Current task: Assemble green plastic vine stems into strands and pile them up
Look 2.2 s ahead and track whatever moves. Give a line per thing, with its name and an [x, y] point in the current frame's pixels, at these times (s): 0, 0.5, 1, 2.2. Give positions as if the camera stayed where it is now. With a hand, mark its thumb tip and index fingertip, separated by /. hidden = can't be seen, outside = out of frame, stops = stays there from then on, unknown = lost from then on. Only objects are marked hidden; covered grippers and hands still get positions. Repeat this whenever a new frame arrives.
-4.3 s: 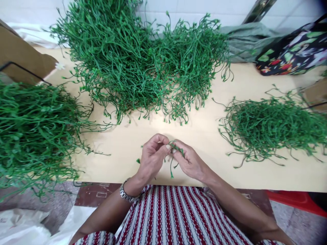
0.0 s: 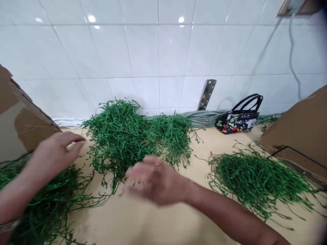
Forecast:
small bunch of green plastic vine stems: hidden hidden [185, 137] [176, 201]
left hand: [82, 140]/[83, 141] [163, 140]/[169, 135] [149, 138]/[151, 137] [174, 158]/[175, 156]
right hand: [147, 162]/[141, 155] [170, 147]/[168, 142] [192, 127]/[191, 126] [186, 206]/[177, 206]

